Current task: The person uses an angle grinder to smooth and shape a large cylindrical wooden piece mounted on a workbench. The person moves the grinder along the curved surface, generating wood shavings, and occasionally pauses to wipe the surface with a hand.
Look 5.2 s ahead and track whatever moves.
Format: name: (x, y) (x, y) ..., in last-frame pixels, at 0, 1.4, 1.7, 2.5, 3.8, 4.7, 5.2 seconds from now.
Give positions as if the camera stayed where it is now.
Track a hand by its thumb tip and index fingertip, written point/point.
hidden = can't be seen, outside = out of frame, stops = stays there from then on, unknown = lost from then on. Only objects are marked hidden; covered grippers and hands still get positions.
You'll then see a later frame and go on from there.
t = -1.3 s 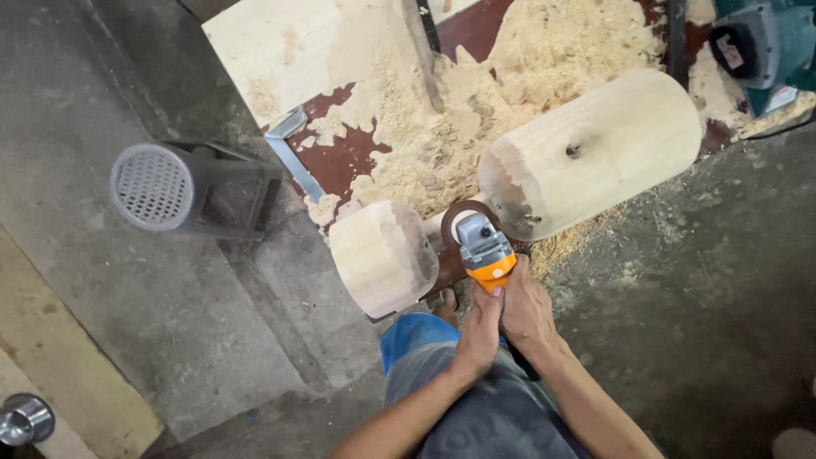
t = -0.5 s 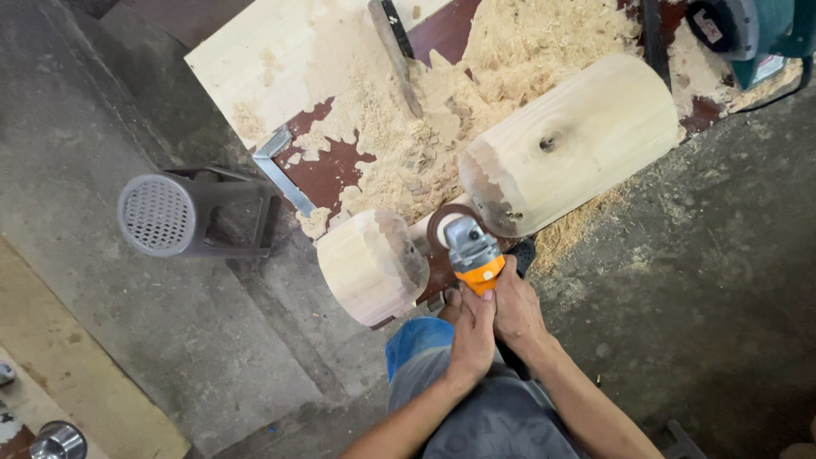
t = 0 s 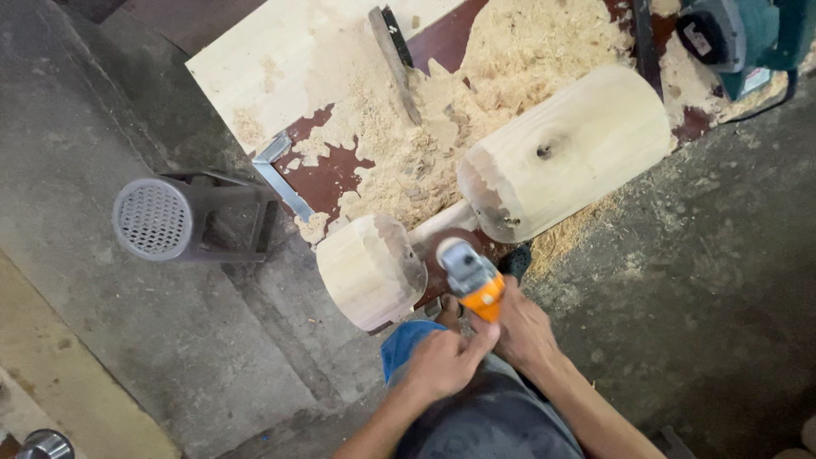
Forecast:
orange and silver angle grinder: (478, 287) (530, 290) (497, 244) (478, 242) (488, 237) (484, 247) (481, 246)
left hand: (490, 334)/(466, 359) (533, 344)/(536, 334) (507, 272)/(526, 261) (484, 265)/(505, 253) (497, 258)/(526, 252) (489, 271)/(512, 260) (488, 274)/(498, 258)
right hand: (470, 316)/(499, 285) (520, 318)/(563, 290) (484, 273)/(528, 244) (467, 269)/(509, 245) (482, 266)/(525, 246) (476, 275)/(513, 250) (475, 271)/(510, 252)

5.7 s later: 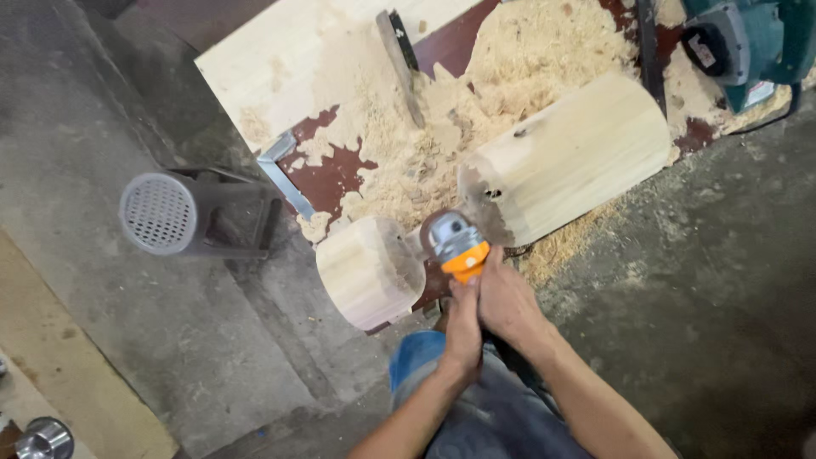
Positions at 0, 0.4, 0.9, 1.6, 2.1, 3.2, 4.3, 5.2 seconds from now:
right hand: (459, 278)/(494, 257) (450, 279)/(484, 249) (465, 291)/(493, 256) (472, 290)/(490, 266) (460, 286)/(492, 256) (463, 285)/(498, 263) (454, 275)/(495, 241) (459, 282)/(493, 263)

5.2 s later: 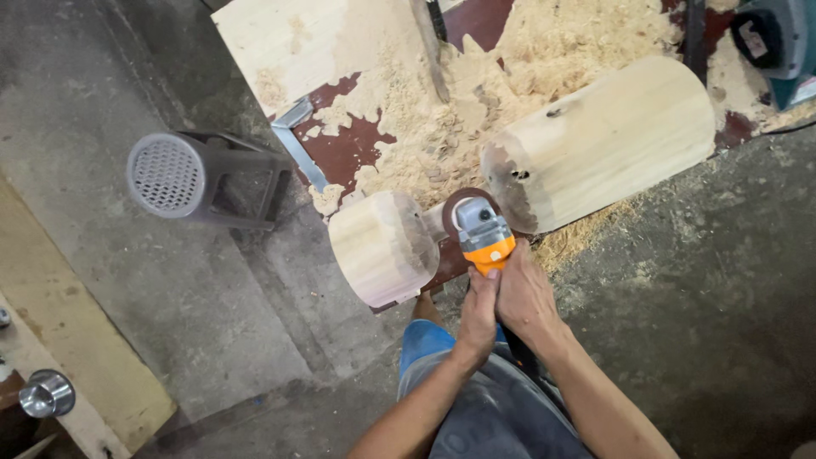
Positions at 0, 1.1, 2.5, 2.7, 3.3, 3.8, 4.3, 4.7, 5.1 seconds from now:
orange and silver angle grinder: (488, 245) (490, 263) (492, 271) (494, 268) (493, 252) (517, 254) (514, 255) (506, 254) (527, 272)
left hand: (491, 271)/(500, 255) (492, 291)/(496, 264) (499, 298)/(504, 277) (501, 297)/(504, 277) (500, 283)/(509, 266) (515, 286)/(528, 273) (513, 285)/(527, 269) (509, 284)/(528, 271) (529, 302)/(546, 286)
right hand: (474, 267)/(511, 249) (482, 286)/(516, 256) (485, 294)/(516, 264) (488, 288)/(514, 269) (477, 277)/(519, 247) (506, 280)/(552, 251) (502, 279)/(543, 254) (496, 282)/(544, 249) (510, 298)/(554, 278)

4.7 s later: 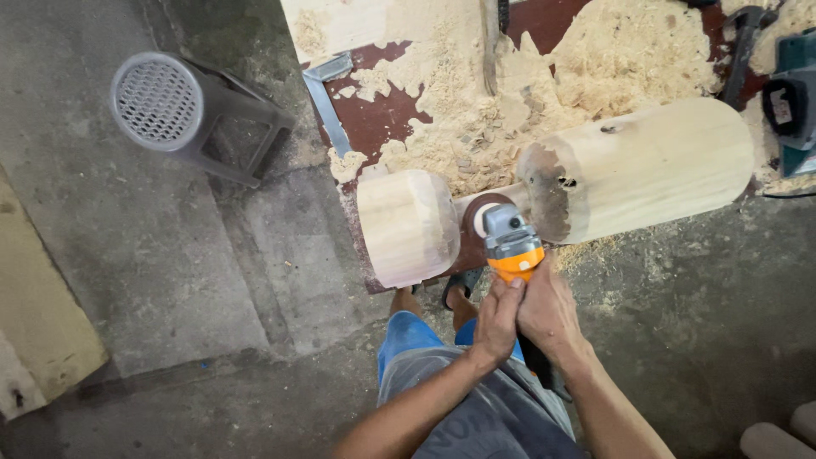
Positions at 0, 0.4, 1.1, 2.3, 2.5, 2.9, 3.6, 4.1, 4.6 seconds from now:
orange and silver angle grinder: (514, 252) (532, 274) (521, 245) (532, 245) (533, 245) (537, 272) (529, 249) (519, 238) (522, 242)
left hand: (517, 282)/(533, 273) (535, 303)/(547, 290) (520, 273)/(539, 263) (531, 272)/(550, 263) (534, 278)/(552, 276) (540, 303)/(551, 293) (529, 279)/(542, 272) (523, 265)/(540, 261) (527, 267)/(546, 264)
right hand: (499, 279)/(548, 254) (513, 296)/(554, 284) (506, 271)/(547, 254) (521, 269)/(558, 256) (521, 273)/(560, 259) (518, 298)/(567, 287) (513, 275)/(557, 261) (511, 264)/(551, 247) (509, 263)/(550, 249)

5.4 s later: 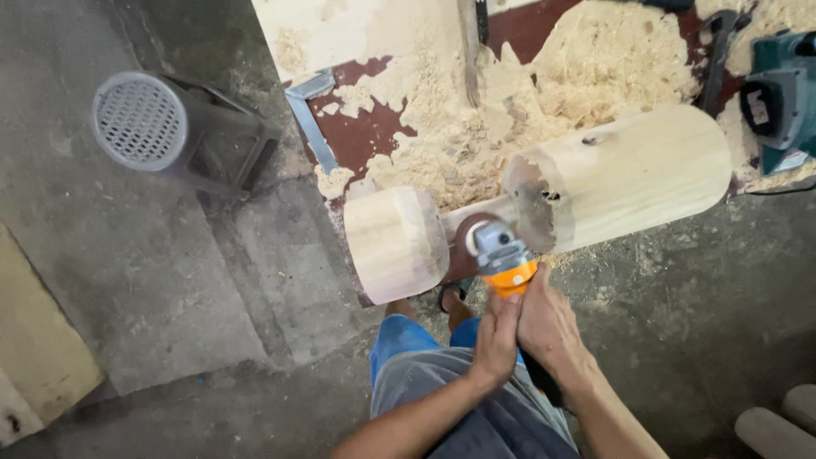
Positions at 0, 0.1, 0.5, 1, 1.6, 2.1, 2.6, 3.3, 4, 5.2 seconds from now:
orange and silver angle grinder: (507, 269) (515, 262) (508, 279) (506, 284) (501, 291) (492, 287) (503, 290) (533, 334) (533, 340) (516, 312)
left hand: (513, 297)/(519, 278) (515, 295)/(520, 279) (512, 309)/(517, 290) (510, 315)/(516, 299) (506, 319)/(512, 306) (498, 316)/(501, 318) (510, 316)/(513, 308) (474, 237)/(460, 212) (462, 241)/(458, 199) (472, 331)/(468, 330)
right hand: (512, 290)/(535, 271) (505, 290)/(543, 271) (502, 304)/(537, 282) (496, 305)/(529, 288) (487, 312)/(523, 286) (477, 309)/(514, 278) (488, 311)/(524, 290) (518, 352)/(555, 328) (517, 358)/(550, 337) (500, 330)/(536, 317)

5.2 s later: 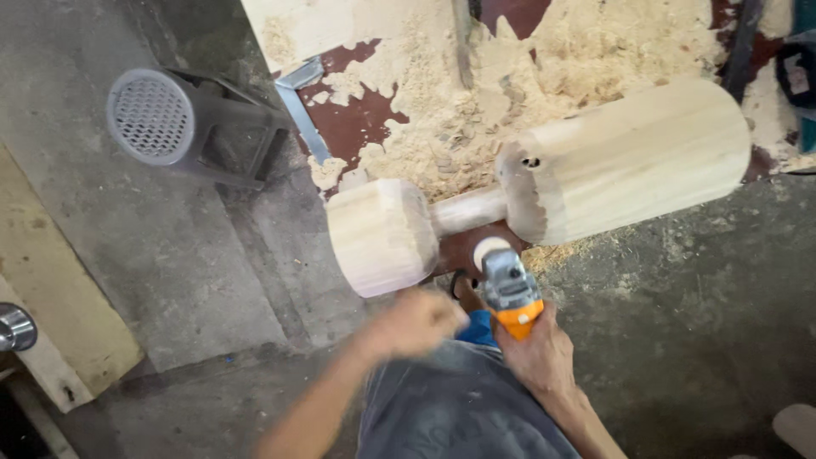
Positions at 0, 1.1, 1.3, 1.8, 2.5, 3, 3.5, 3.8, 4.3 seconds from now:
orange and silver angle grinder: (515, 303) (504, 274) (499, 274) (505, 275) (494, 265) (498, 257) (492, 267) (487, 264) (486, 271)
left hand: (461, 321)/(460, 320) (503, 302)/(508, 290) (501, 304)/(506, 288) (504, 302)/(504, 287) (498, 292)/(508, 283) (500, 284)/(512, 275) (496, 293)/(496, 281) (494, 292)/(496, 280) (495, 299)/(504, 292)
right hand: (496, 321)/(537, 309) (483, 297)/(525, 283) (484, 297)/(523, 281) (490, 296)/(531, 281) (484, 289)/(524, 267) (484, 283)/(531, 265) (477, 289)/(521, 271) (469, 290)/(518, 265) (481, 297)/(514, 278)

